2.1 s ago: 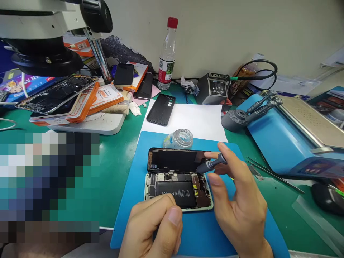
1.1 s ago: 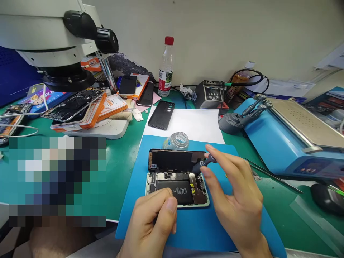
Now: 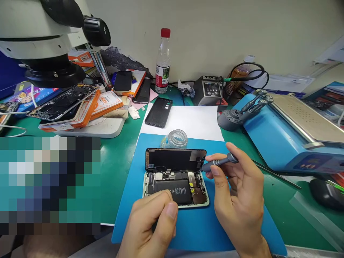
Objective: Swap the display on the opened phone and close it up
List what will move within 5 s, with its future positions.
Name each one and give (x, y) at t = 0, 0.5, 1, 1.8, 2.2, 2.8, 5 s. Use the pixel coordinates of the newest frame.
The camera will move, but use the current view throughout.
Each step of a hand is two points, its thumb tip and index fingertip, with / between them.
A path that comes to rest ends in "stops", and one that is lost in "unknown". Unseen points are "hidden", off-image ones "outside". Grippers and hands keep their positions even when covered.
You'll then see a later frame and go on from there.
grey precision screwdriver: (217, 163) (207, 163) (208, 163) (220, 178) (220, 177) (217, 179) (204, 160)
left hand: (171, 197)/(167, 236) (174, 200)/(168, 237) (177, 198)/(175, 235) (193, 208)/(204, 202) (193, 208)/(203, 207) (192, 211)/(202, 209) unknown
right hand: (213, 166)/(228, 144) (204, 168)/(214, 145) (206, 168)/(217, 145) (231, 168)/(235, 146) (228, 170)/(231, 146) (227, 169)/(227, 148) (211, 160)/(207, 142)

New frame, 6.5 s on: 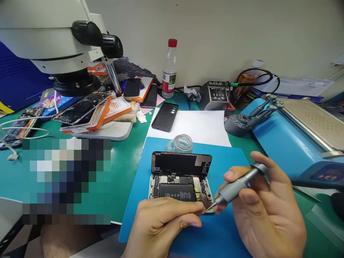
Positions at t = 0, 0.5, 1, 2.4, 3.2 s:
grey precision screwdriver: (235, 187) (222, 190) (221, 189) (218, 187) (210, 168)
left hand: (199, 220)/(212, 207) (201, 221)/(211, 203) (199, 220)/(211, 200) (202, 225)/(215, 210) (199, 219)/(204, 225)
right hand: (248, 179)/(254, 153) (232, 186)/(239, 159) (232, 184)/(238, 159) (228, 177)/(227, 154) (207, 171)/(216, 150)

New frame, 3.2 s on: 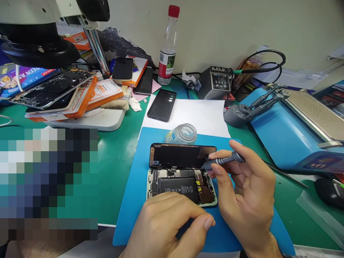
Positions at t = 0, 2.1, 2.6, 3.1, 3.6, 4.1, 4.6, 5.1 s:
grey precision screwdriver: (220, 161) (272, 192) (218, 186) (186, 174) (280, 167) (323, 204) (294, 187) (285, 181)
small metal bracket with yellow tape: hidden (242, 176) (207, 175) (173, 174) (176, 175) stops
right hand: (214, 164)/(231, 141) (260, 180)/(243, 177) (218, 179)/(204, 182) (188, 172)/(182, 177) (257, 170)/(263, 138) (301, 197)/(324, 177) (280, 182)/(308, 164) (279, 174)/(298, 152)

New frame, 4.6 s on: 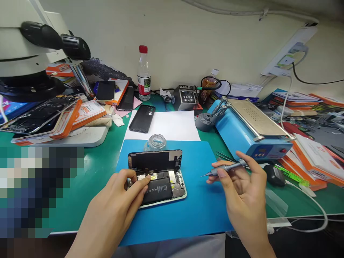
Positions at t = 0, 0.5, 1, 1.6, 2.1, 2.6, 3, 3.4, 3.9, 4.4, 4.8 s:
grey precision screwdriver: (226, 169) (219, 166) (165, 165) (159, 166) (159, 166) (170, 162) (162, 160) (155, 163) (156, 165) (164, 163) (216, 173)
right hand: (219, 167)/(233, 152) (213, 161)/(226, 144) (162, 167)/(172, 145) (156, 168)/(166, 144) (157, 169)/(166, 144) (163, 163)/(175, 141) (159, 164)/(166, 142) (160, 164)/(157, 143) (164, 162)/(155, 147) (169, 164)/(174, 142) (215, 169)/(224, 151)

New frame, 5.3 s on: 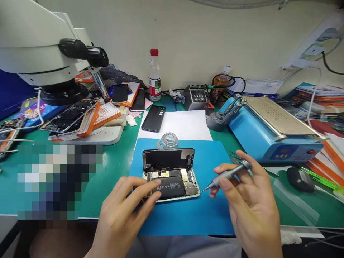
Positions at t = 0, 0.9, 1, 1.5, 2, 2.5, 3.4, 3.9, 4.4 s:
grey precision screwdriver: (226, 177) (178, 172) (178, 172) (176, 172) (173, 172) (187, 164) (161, 162) (161, 162) (153, 163)
left hand: (153, 190)/(161, 181) (156, 188)/(157, 187) (156, 189)/(157, 186) (156, 192)/(158, 190) (157, 193)/(157, 192) (158, 193)/(161, 200) (161, 205)/(159, 208) stops
right hand: (223, 171)/(236, 150) (183, 174)/(198, 148) (183, 174)/(199, 149) (182, 173)/(193, 147) (180, 171)/(190, 147) (187, 164)/(202, 138) (167, 169)/(166, 146) (165, 168)/(165, 145) (168, 165)/(158, 148)

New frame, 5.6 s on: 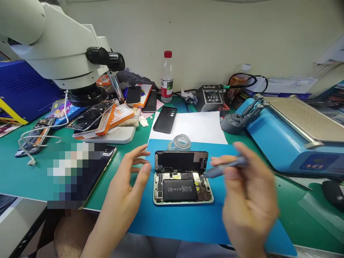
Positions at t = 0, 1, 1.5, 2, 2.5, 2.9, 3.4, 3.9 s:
grey precision screwdriver: (224, 168) (246, 181) stops
pale green phone with black display: (182, 179) (183, 189) (184, 189) (186, 190) (191, 204) (184, 199) (187, 197) (191, 192)
left hand: (148, 162)/(147, 149) (158, 200)/(166, 183) (159, 199)/(171, 177) (170, 199)/(185, 181) (170, 206)/(193, 202) (172, 206)/(186, 191) (181, 214)/(185, 187) (182, 191)/(184, 195)
right hand: (224, 165)/(236, 141) (236, 190)/(222, 182) (231, 199)/(214, 189) (232, 193)/(215, 183) (224, 187)/(210, 186) (221, 189)/(201, 175) (220, 186)/(203, 176) (221, 191)/(213, 182)

